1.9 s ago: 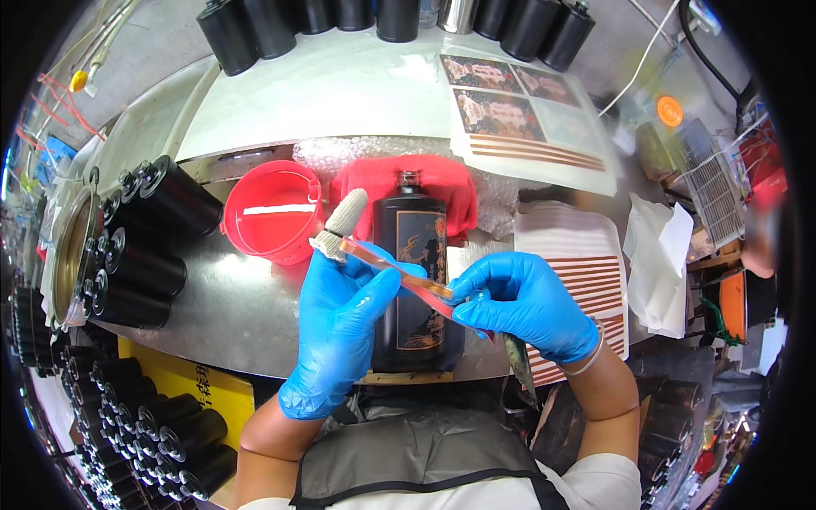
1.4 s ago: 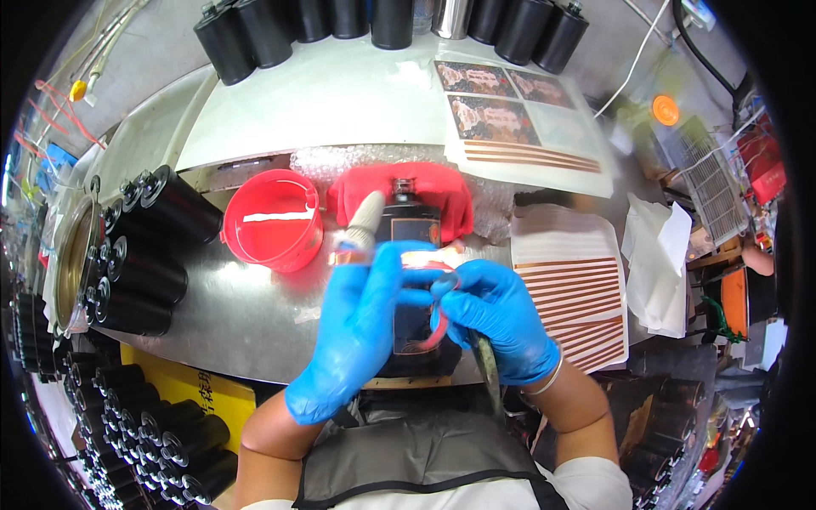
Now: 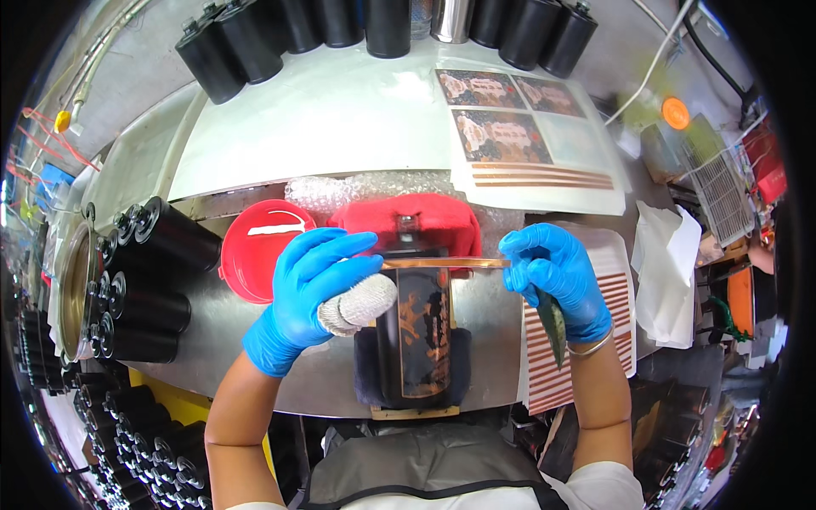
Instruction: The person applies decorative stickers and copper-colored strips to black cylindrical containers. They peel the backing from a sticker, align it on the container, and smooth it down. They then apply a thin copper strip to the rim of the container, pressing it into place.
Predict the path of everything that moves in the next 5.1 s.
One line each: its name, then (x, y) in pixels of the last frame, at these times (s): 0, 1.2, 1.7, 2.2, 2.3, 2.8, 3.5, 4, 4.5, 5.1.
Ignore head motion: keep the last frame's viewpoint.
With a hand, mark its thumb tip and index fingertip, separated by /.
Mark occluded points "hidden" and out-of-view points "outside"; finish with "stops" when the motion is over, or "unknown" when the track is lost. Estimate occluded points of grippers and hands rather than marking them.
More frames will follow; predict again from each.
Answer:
black bottle with decorative label: (413, 319) (426, 317) (426, 321) (421, 320) (420, 321) (428, 311) (417, 318) (415, 318) (414, 317) (431, 309)
thin copper strip: (440, 264) (458, 279) (457, 275) (447, 278) (445, 281) (446, 269) (436, 267) (423, 269) (430, 264) (443, 262)
green scraper card: (552, 326) (558, 316) (559, 300) (547, 299) (542, 302) (534, 303) (524, 303) (504, 317) (508, 314) (488, 326)
left hand: (370, 287)/(375, 263) (415, 272)/(393, 246) (402, 269)/(392, 246) (389, 260)/(392, 239) (384, 262)/(391, 240) (436, 328)/(382, 250) (428, 325)/(375, 253) (442, 329)/(391, 274) (437, 332)/(382, 266) (420, 324)/(418, 254)
right hand: (522, 266)/(502, 249) (518, 288)/(518, 266) (531, 264)/(536, 260) (522, 261)/(527, 263) (516, 263)/(521, 265) (511, 248)/(515, 260) (498, 255)/(500, 251) (484, 254)/(479, 252) (487, 247)/(484, 238) (479, 259)/(475, 251)

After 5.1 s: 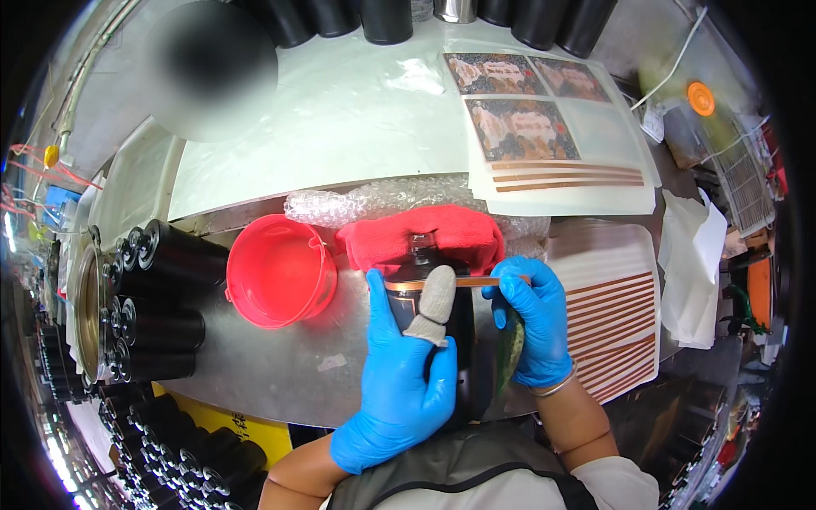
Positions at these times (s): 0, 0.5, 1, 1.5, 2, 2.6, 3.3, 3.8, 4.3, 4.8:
black bottle with decorative label: (449, 329) (449, 321) (451, 329) (447, 322) (435, 329) (420, 335) (444, 341) (420, 321) (424, 318) (421, 332)
thin copper strip: (462, 282) (450, 279) (459, 279) (441, 278) (423, 282) (421, 276) (430, 270) (400, 263) (414, 260) (414, 260)
green scraper card: (510, 351) (490, 346) (485, 346) (481, 345) (467, 355) (472, 392) (492, 356) (465, 255) (472, 252) (475, 259)
left hand: (437, 347)/(433, 277) (452, 345)/(423, 277) (447, 344)/(434, 286) (445, 342)/(408, 277) (448, 338)/(385, 277) (385, 280)/(379, 263) (447, 319)/(403, 270) (450, 404)/(494, 381) (440, 409)/(458, 388) (408, 402)/(384, 372)
right hand: (501, 278)/(496, 267) (477, 273)/(476, 265) (474, 277)/(476, 271) (467, 273)/(467, 269) (461, 278)/(462, 271) (439, 343)/(457, 332) (523, 273)/(497, 291) (470, 258)/(467, 240) (474, 246)/(478, 234) (480, 252)/(479, 239)

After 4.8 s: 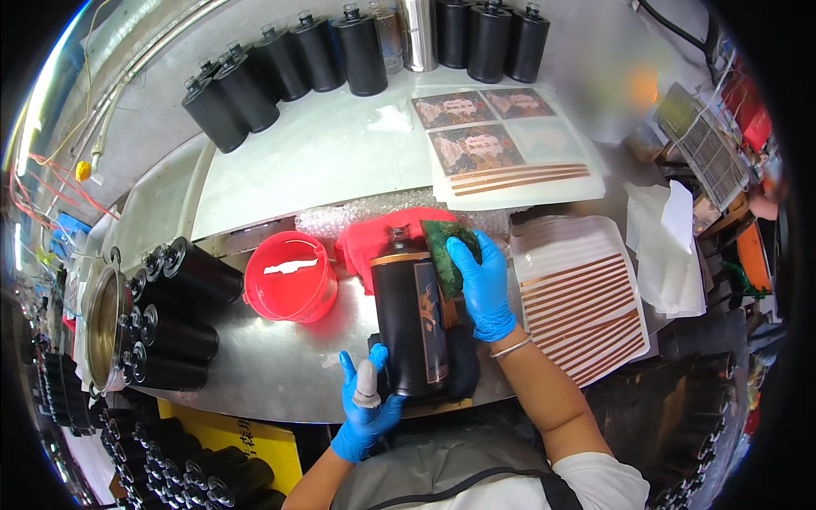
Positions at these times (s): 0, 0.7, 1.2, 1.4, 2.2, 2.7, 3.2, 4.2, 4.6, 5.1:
thin copper strip: (522, 182) (530, 182) (535, 217) (487, 307) (459, 375) (433, 388) (431, 387) (439, 385) (433, 385) (424, 387)
green scraper card: (447, 250) (477, 281) (500, 307) (500, 323) (497, 384) (493, 418) (486, 417) (488, 415) (486, 413) (486, 420)
left hand: (405, 387)/(380, 351) (420, 380)/(386, 330) (424, 423)/(371, 335) (463, 376)/(438, 316) (424, 432)/(384, 369) (400, 392)/(355, 351) (401, 389)/(347, 347) (410, 381)/(380, 346) (416, 411)/(406, 377) (429, 381)/(363, 338)
right hand: (450, 242)/(450, 235) (486, 214)/(472, 188) (490, 274)/(487, 263) (465, 387)/(465, 373) (461, 444)/(466, 427) (464, 384)/(467, 381) (460, 382)/(467, 378) (462, 378)/(469, 374) (455, 379)/(461, 375) (448, 383)/(456, 380)

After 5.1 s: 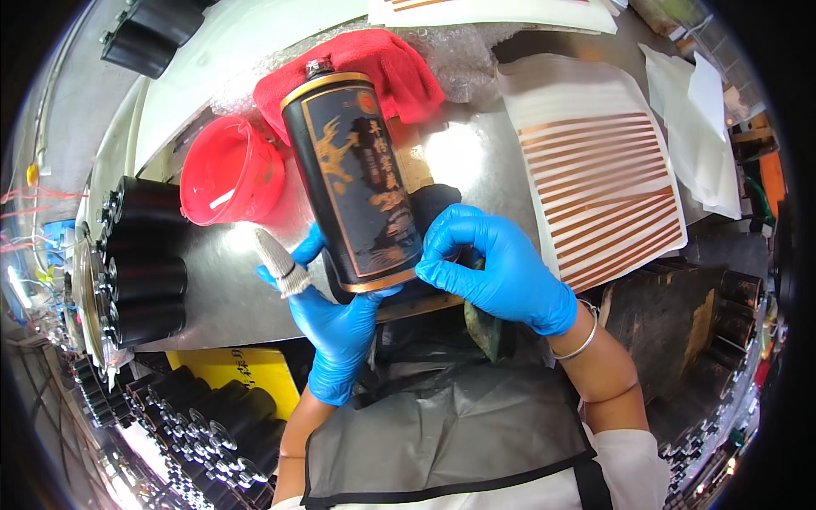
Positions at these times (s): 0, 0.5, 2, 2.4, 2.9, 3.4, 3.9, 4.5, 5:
black bottle with decorative label: (353, 181) (362, 178) (361, 180) (362, 179) (362, 177) (367, 178) stops
thin copper strip: (325, 80) (333, 77) (334, 78) (332, 78) (336, 77) stops
thin copper strip: (385, 282) (394, 282) (393, 279) (398, 283) (448, 242) (409, 278) (425, 273) (421, 285) (407, 278)
left hand: (400, 273)/(302, 223) (362, 286)/(350, 272) (422, 263)/(280, 210) (374, 282)/(316, 246) (417, 268)/(363, 232) (403, 267)/(272, 213) (390, 278)/(305, 199) (386, 260)/(306, 206) (391, 271)/(308, 210)
right hand: (423, 274)/(435, 268) (431, 268)/(445, 263) (431, 273)/(443, 263) (437, 277)/(446, 269) (474, 206)/(479, 182) (437, 284)/(446, 237) (450, 282)/(451, 258) (434, 300)/(445, 257) (429, 264)/(445, 259)

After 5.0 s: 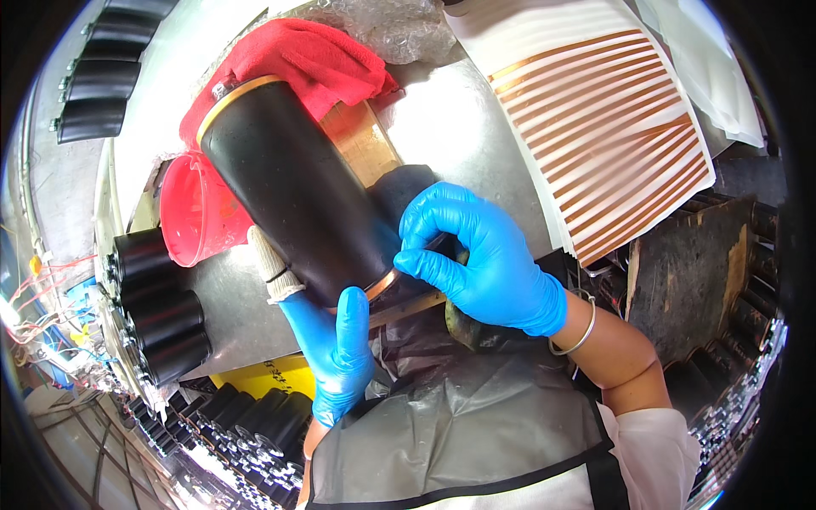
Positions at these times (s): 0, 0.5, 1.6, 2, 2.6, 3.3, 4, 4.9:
thin copper strip: (380, 287) (380, 284) (366, 301) (379, 290) (366, 294) (351, 299) (382, 271) (355, 296)
green scraper card: (464, 325) (467, 320) (463, 335) (474, 324) (460, 342) (460, 338) (457, 208) (414, 264)
left hand: (355, 287)/(265, 235) (366, 306)/(336, 288) (345, 299)/(315, 295) (343, 301)/(294, 292) (363, 299)/(270, 238) (359, 270)/(268, 231) (389, 272)/(318, 198) (329, 271)/(252, 255)
right hand: (405, 264)/(420, 256) (404, 254)/(417, 244) (408, 287)/(418, 279) (417, 263)/(431, 254) (413, 255)/(419, 260) (406, 259)/(418, 254) (491, 173)/(454, 194) (414, 268)/(428, 253)

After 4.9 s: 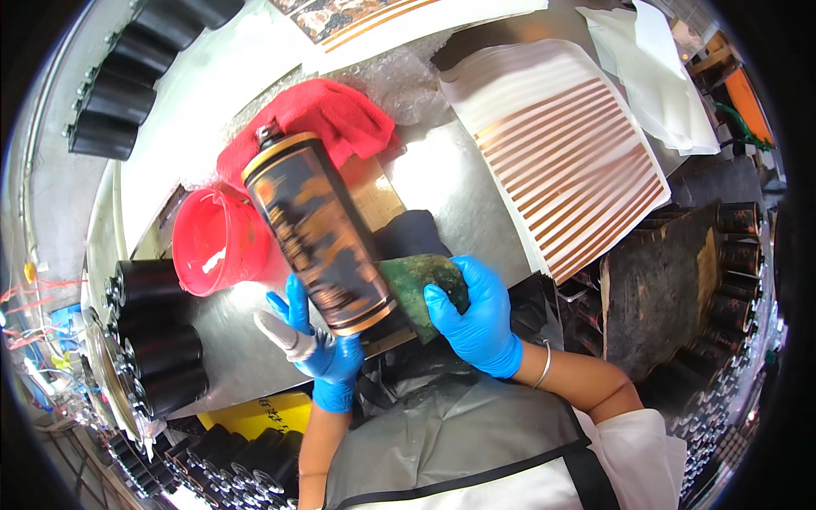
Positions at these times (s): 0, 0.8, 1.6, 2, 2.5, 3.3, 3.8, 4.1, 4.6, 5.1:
black bottle with decorative label: (319, 232) (317, 230) (350, 230) (725, 334) (720, 321) hidden hidden hidden hidden hidden
thin copper strip: (278, 148) (277, 148) (303, 157) (730, 325) hidden hidden hidden hidden hidden hidden
thin copper strip: (369, 321) (364, 322) (394, 310) hidden hidden hidden hidden hidden hidden hidden
green scraper card: (422, 288) (421, 289) (359, 112) (738, 388) (718, 354) hidden hidden hidden outside outside
plain black bottle: (147, 284) (147, 284) hidden hidden hidden hidden (142, 293) (147, 289) (155, 369) (327, 229)
left hand: (345, 300)/(275, 285) (348, 311)/(272, 293) (376, 276)/(271, 256) (353, 278)/(255, 249) (349, 265)/(297, 223) (350, 274)/(317, 232) (120, 272)/(118, 282) (124, 288)/(119, 285) (120, 398)/(89, 377) (331, 248)/(259, 206)
right hand: (423, 291)/(432, 280) (424, 292)/(426, 275) (279, 135)/(299, 118) unknown

